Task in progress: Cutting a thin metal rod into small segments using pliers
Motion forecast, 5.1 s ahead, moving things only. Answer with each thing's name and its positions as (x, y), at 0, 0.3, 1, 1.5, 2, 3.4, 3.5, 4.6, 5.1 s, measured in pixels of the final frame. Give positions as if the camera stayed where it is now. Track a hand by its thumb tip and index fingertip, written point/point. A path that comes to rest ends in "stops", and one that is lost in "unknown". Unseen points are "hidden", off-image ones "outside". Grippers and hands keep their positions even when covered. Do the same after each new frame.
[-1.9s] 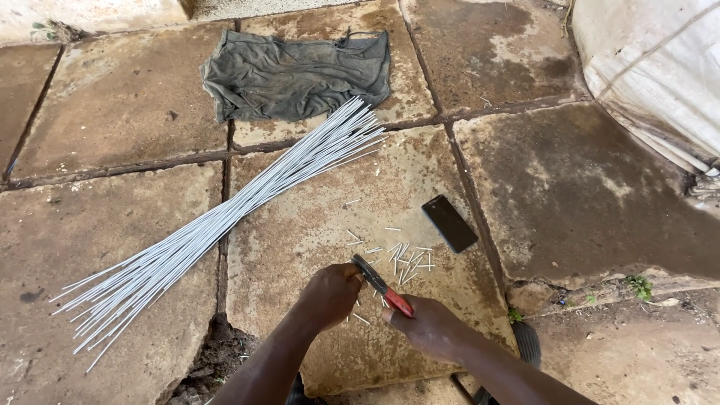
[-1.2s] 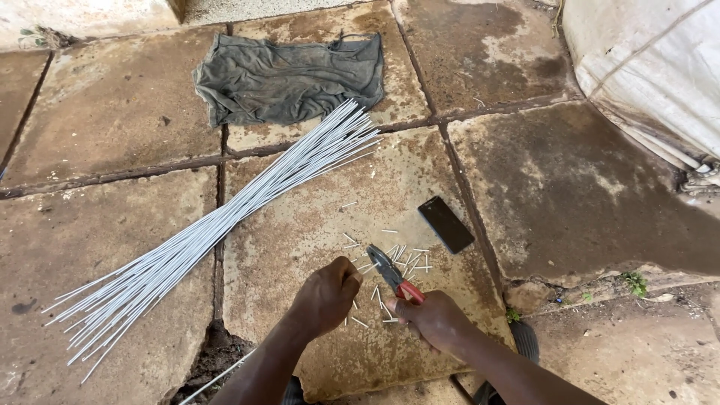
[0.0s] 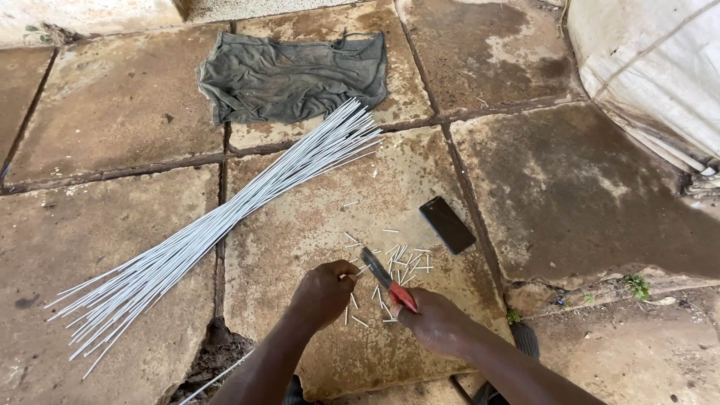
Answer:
red-handled pliers: (390, 286) (384, 289) (392, 287) (396, 285) (395, 286) (391, 289) (391, 290) (401, 276) (384, 293)
left hand: (352, 274)/(360, 279) (355, 275)/(362, 279) (358, 273)/(367, 275) (361, 271)/(360, 288) (352, 276)/(360, 283) (361, 276)/(367, 296) (360, 277)/(365, 295) (357, 276)/(361, 289) (353, 276)/(361, 290)
right hand: (391, 309)/(401, 316) (386, 314)/(393, 315) (384, 307)/(406, 329) (395, 303)/(409, 331) (390, 301)/(400, 331) (381, 302)/(407, 326) (382, 301)/(406, 325) (397, 294)/(399, 314) (379, 315)/(396, 326)

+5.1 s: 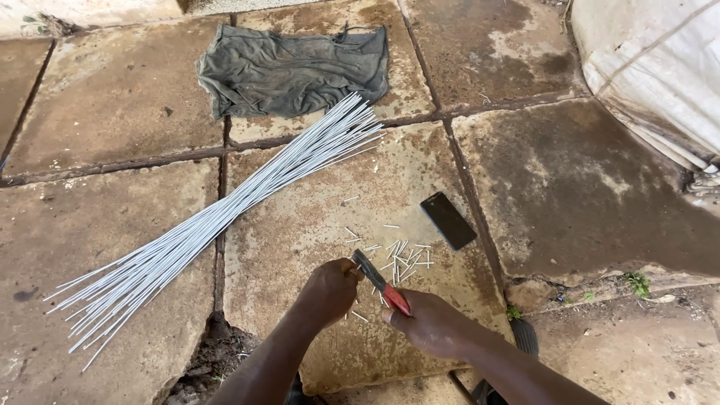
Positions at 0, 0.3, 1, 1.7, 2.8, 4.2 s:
red-handled pliers: (385, 288) (383, 290) (393, 292) (398, 280) (377, 287) (393, 277)
left hand: (353, 271)/(361, 285) (355, 274)/(363, 290) (363, 274)/(367, 280) (361, 265)/(368, 271) (348, 277)/(360, 281) (362, 263)/(363, 275)
right hand: (379, 310)/(397, 321) (380, 313)/(397, 324) (382, 304)/(413, 328) (388, 295)/(391, 321) (391, 319)/(385, 305) (389, 292)/(386, 322)

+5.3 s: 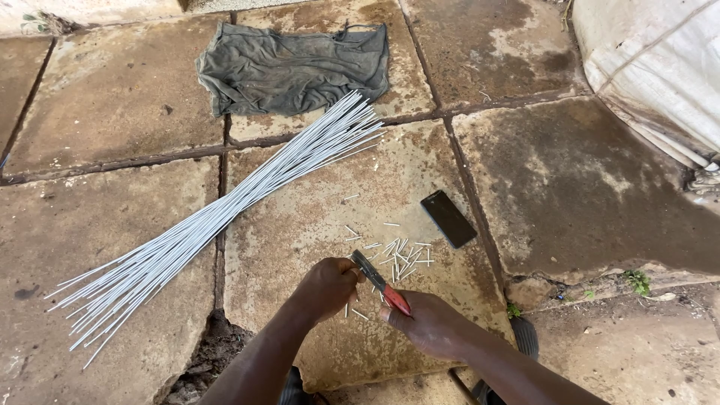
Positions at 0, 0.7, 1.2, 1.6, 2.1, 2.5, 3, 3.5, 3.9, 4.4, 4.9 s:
red-handled pliers: (384, 288) (399, 283) (404, 271) (397, 281) (389, 287) (394, 284) (397, 284) (400, 272) (397, 280) (387, 289) (388, 289)
thin metal rod: (357, 268) (362, 262) (366, 257) (364, 263) (359, 268) (364, 268) (368, 269) (371, 260) (363, 266) stops
left hand: (354, 272)/(363, 285) (359, 267)/(356, 286) (362, 262)/(364, 274) (356, 267)/(367, 269) (362, 269)/(364, 290) (364, 271)/(367, 288) (361, 271)/(370, 283) (363, 262)/(374, 262) (355, 274)/(368, 274) (358, 273)/(366, 288) (359, 274)/(368, 289)
right hand: (380, 309)/(398, 323) (395, 297)/(413, 323) (397, 285)/(396, 309) (388, 298)/(403, 312) (382, 305)/(398, 316) (382, 297)/(399, 322) (389, 303)/(409, 324) (391, 291)/(386, 313) (386, 299)/(402, 317) (380, 310)/(388, 314) (382, 307)/(394, 323)

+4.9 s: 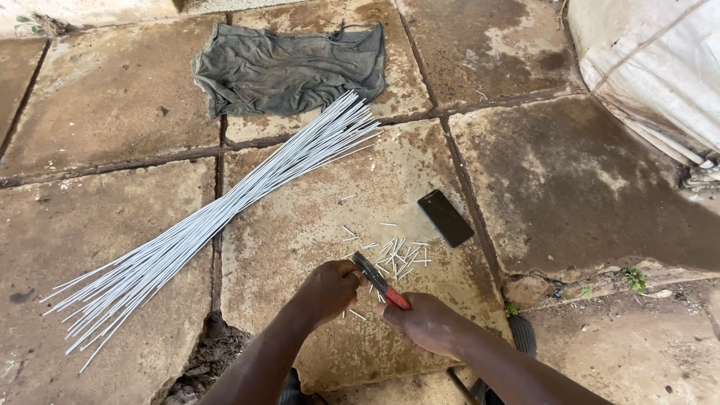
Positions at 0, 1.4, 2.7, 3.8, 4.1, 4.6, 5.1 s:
left hand: (356, 275)/(365, 289) (346, 275)/(357, 280) (357, 273)/(359, 283) (353, 275)/(353, 263) (356, 271)/(346, 267) (356, 273)/(358, 281) (360, 271)/(356, 283)
right hand: (379, 307)/(391, 323) (387, 310)/(391, 313) (379, 305)/(404, 326) (382, 308)/(399, 320) (378, 310)/(390, 320) (378, 311)/(395, 320) (377, 299)/(407, 328)

